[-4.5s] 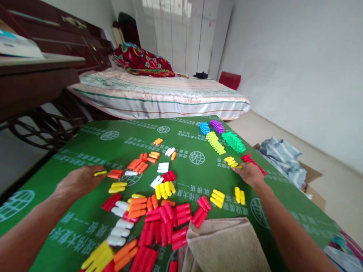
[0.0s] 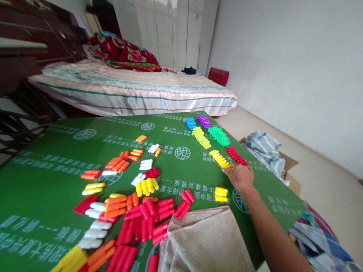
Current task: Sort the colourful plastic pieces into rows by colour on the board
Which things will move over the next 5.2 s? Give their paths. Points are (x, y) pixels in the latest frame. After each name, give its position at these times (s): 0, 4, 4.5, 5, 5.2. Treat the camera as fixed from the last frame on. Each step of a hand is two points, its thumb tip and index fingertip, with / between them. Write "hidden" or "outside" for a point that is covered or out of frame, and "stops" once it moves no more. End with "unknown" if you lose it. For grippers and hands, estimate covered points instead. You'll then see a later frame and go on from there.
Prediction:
yellow ribbed plastic piece: (152, 184) (152, 184) (177, 188) (210, 195) (212, 192)
right hand: (225, 168)/(231, 169) (163, 190)/(154, 185) (175, 193)/(170, 187) (211, 191)/(206, 190) (214, 188)/(210, 186)

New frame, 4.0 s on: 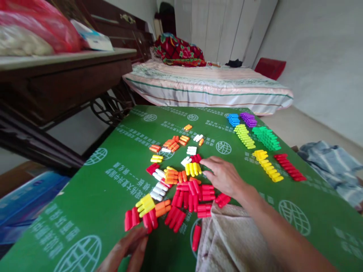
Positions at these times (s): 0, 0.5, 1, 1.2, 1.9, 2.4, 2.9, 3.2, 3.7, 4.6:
yellow ribbed plastic piece: (197, 168) (218, 173) (249, 191) (250, 189) (249, 191) (247, 190) (247, 185) (247, 184) (247, 184) (255, 189)
yellow ribbed plastic piece: (169, 170) (169, 170) (169, 170) (169, 170) (169, 170) (169, 170) (171, 167) (172, 166) (174, 160) (191, 177)
right hand: (207, 171)/(200, 165) (217, 177)/(212, 170) (253, 187)/(244, 185) (254, 186)/(248, 183) (250, 195)/(246, 188) (249, 196)/(245, 188) (249, 189)/(244, 182) (249, 189)/(244, 182) (249, 189)/(244, 182) (224, 193)/(220, 177)

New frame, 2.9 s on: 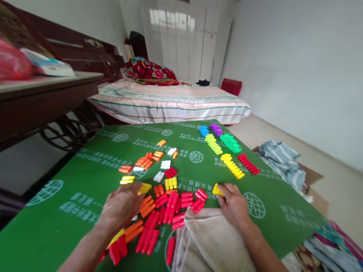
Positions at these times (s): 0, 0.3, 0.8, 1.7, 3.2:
yellow ribbed plastic piece: (145, 188) (146, 187) (147, 180) (162, 194) (185, 193)
yellow ribbed plastic piece: (128, 180) (128, 180) (128, 180) (128, 180) (162, 175)
left hand: (139, 193)/(141, 186) (142, 191)/(145, 184) (149, 184)/(147, 174) (163, 202)/(163, 186) (165, 175)/(161, 180)
right hand: (220, 194)/(216, 188) (220, 193)/(215, 188) (220, 193)/(216, 187) (193, 202)/(190, 187) (183, 195)/(183, 180)

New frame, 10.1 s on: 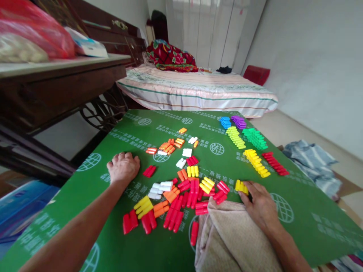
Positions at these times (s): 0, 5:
yellow ribbed plastic piece: (242, 187) (229, 169)
right hand: (241, 190)/(242, 183) (238, 176)/(234, 172)

